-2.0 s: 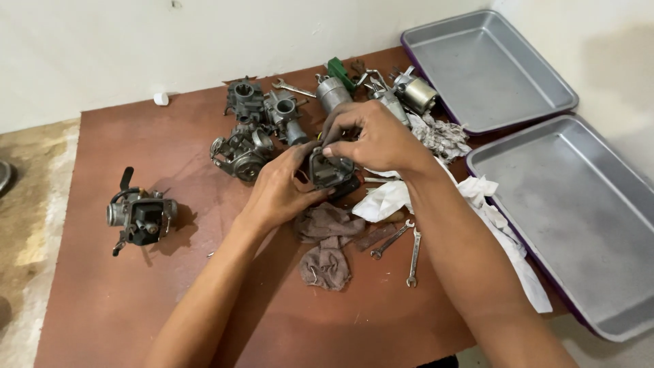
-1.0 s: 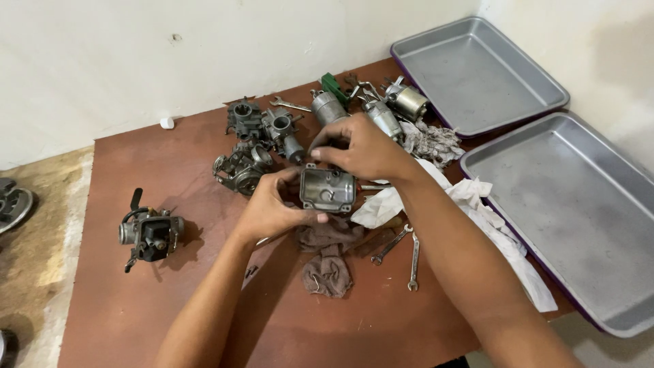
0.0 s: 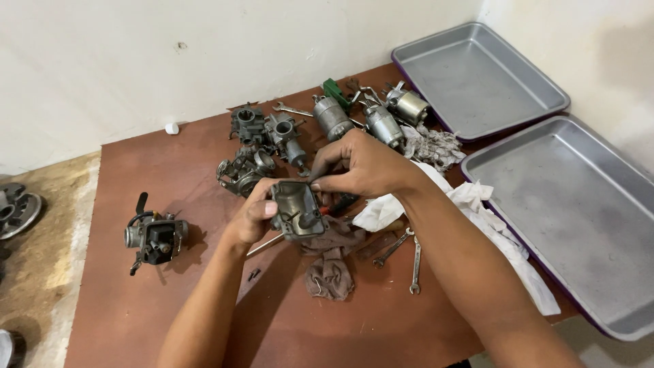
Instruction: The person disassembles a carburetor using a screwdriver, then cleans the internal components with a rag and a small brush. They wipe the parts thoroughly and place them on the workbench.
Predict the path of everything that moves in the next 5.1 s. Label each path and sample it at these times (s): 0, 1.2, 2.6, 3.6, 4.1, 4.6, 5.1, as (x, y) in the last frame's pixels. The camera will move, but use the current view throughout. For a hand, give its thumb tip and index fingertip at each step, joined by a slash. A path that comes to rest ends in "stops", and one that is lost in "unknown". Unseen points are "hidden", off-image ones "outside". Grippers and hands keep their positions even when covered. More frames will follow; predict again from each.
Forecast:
gray metal carburetor float bowl: (297, 210) (288, 216) (282, 219) (281, 219) (279, 219) (282, 225) (283, 228)
left hand: (280, 207)/(304, 201) (266, 213)/(290, 213) (255, 217)/(286, 215) (254, 215)/(287, 212) (249, 216)/(284, 211) (263, 234)/(292, 218) (263, 242)/(289, 219)
right hand: (320, 187)/(314, 189) (311, 205)/(311, 200) (309, 209)/(311, 202) (307, 210)/(308, 203) (310, 200)/(305, 203) stops

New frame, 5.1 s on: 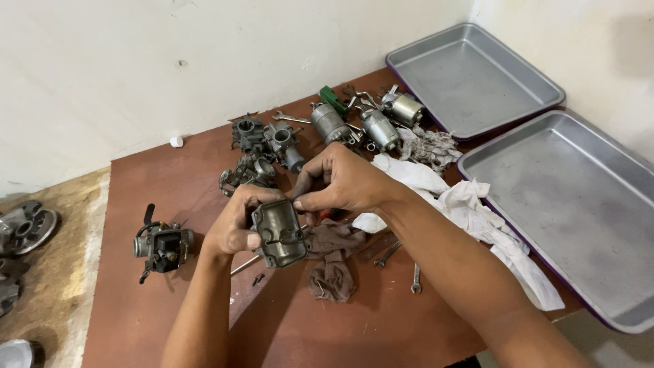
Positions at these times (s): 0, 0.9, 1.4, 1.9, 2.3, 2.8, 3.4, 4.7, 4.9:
gray metal carburetor float bowl: (279, 233) (251, 216) (248, 213) (258, 209) (268, 216) (281, 226) (286, 231) (279, 254) (284, 266)
left hand: (259, 247)/(286, 225) (224, 227)/(261, 210) (223, 222)/(256, 208) (237, 220)/(266, 200) (248, 224)/(279, 204) (263, 240)/(278, 213) (274, 243)/(273, 221) (238, 227)/(282, 227) (243, 239)/(285, 240)
right hand: (299, 206)/(298, 204) (284, 203)/(277, 202) (283, 214)/(274, 213) (285, 232)/(280, 233) (278, 212)/(269, 207) (273, 209)/(269, 197) (273, 211)/(275, 202) (295, 242)/(294, 238) (301, 254)/(299, 249)

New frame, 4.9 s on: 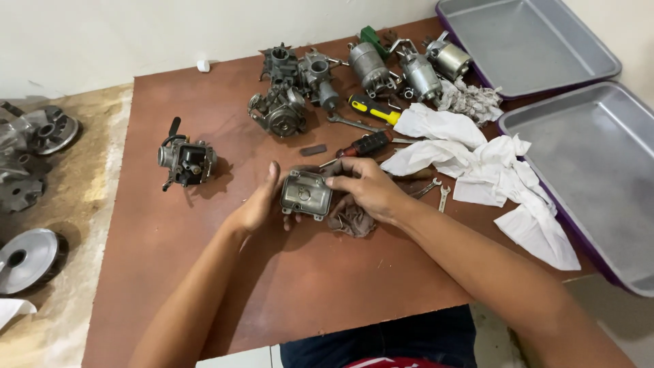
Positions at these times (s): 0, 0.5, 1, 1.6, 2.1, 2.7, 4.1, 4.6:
gray metal carburetor float bowl: (306, 194) (303, 218) (302, 217) (310, 218) (309, 213) (308, 212) (310, 210) (312, 207)
dark gray sandpaper strip: (313, 150) (313, 150) (306, 157) (312, 141) (349, 185) (354, 181) (348, 188) (342, 190)
left hand: (270, 162)/(306, 174) (310, 224)/(311, 202) (307, 226)/(313, 202) (311, 223)/(313, 201) (311, 216)/(310, 195) stops
right hand: (325, 183)/(324, 179) (331, 167)/(335, 171) (311, 159)/(313, 155) (307, 147)/(313, 142) (338, 195)/(332, 186) (343, 189)/(340, 180) (336, 194)/(333, 185) (334, 194)/(331, 188)

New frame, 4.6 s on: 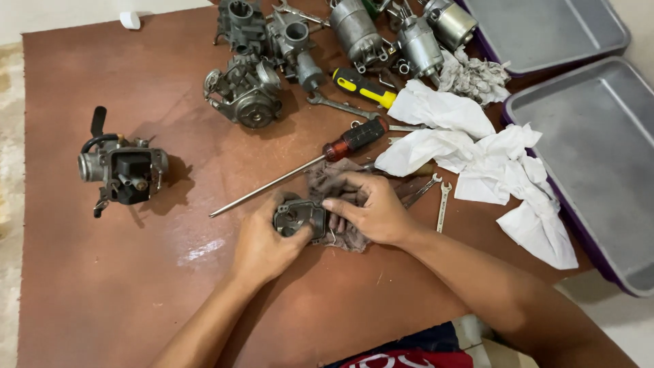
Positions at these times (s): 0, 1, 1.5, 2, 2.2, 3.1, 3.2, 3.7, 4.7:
gray metal carburetor float bowl: (300, 219) (300, 224) (301, 225) (302, 227) (302, 231) (295, 234) (290, 235) (298, 238) (346, 200)
dark gray sandpaper strip: (337, 197) (325, 200) (319, 201) (313, 201) (329, 200) (342, 234) (335, 234) (336, 238) (394, 198)
left hand: (307, 231)/(301, 203) (307, 227)/(300, 211) (304, 227)/(301, 211) (306, 230)/(299, 213) (304, 231)/(301, 216) (303, 246)/(295, 192) (296, 248)/(297, 197) (284, 186)/(294, 204) (327, 149)/(333, 166)
right hand: (327, 203)/(323, 195) (309, 203)/(320, 208) (305, 209)/(328, 212) (305, 208)/(331, 215) (323, 204)/(324, 204) (327, 239)/(317, 217) (321, 239)/(313, 222) (329, 245)/(315, 228) (383, 202)/(370, 195)

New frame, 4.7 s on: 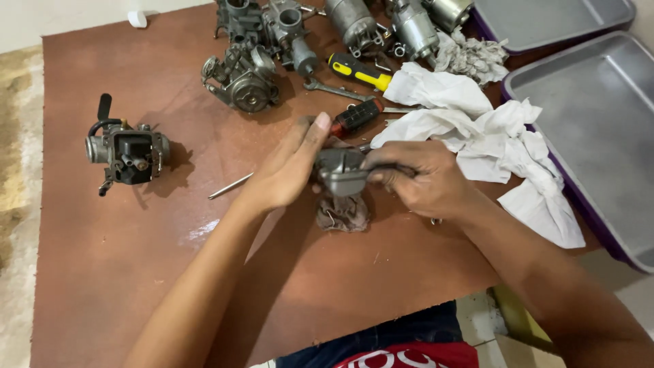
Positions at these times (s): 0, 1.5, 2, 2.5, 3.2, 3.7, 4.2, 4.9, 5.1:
gray metal carburetor float bowl: (341, 172) (329, 204) (327, 206) (329, 207) (329, 209) (335, 213) stops
dark gray sandpaper strip: (388, 169) (354, 227) (371, 198) (369, 201) (351, 220) (360, 208) (363, 207) stops
left hand: (320, 120)/(330, 141) (346, 238)/(337, 187) (336, 239)/(328, 182) (337, 241)/(328, 183) (339, 241)/(326, 187) (346, 243)/(336, 183) stops
right hand: (378, 173)/(365, 166) (346, 225)/(334, 212) (367, 197)/(360, 192) (358, 207)/(350, 206) (350, 222)/(344, 219) (359, 206)/(351, 204) (354, 215)/(347, 207) (355, 221)/(350, 213) (360, 218)/(352, 208)

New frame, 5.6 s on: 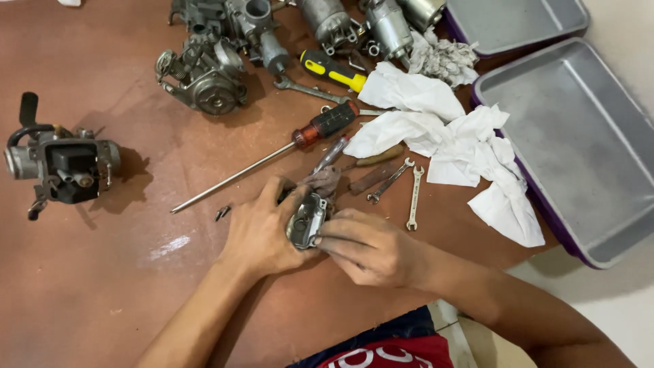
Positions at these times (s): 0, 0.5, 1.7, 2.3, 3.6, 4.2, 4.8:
gray metal carburetor float bowl: (307, 221) (298, 229) (269, 240) (273, 240) (275, 239) (271, 240) (279, 238)
dark gray sandpaper strip: (329, 243) (362, 200) (325, 196) stops
olive-brown folded sandpaper strip: (380, 156) (380, 156) (344, 207) (302, 234) (313, 234) (330, 239) (309, 232)
left hand: (318, 251)/(307, 190) (311, 260)/(297, 198) (282, 267)/(254, 220) (281, 269)/(255, 220) (286, 265)/(259, 216) (283, 268)/(256, 218) (288, 268)/(271, 192)
right hand: (326, 246)/(318, 246) (351, 196)/(347, 196) (330, 210)/(322, 205) (308, 240)/(298, 239) (315, 239)/(311, 240) (324, 246)/(321, 240) (316, 235)/(301, 235)

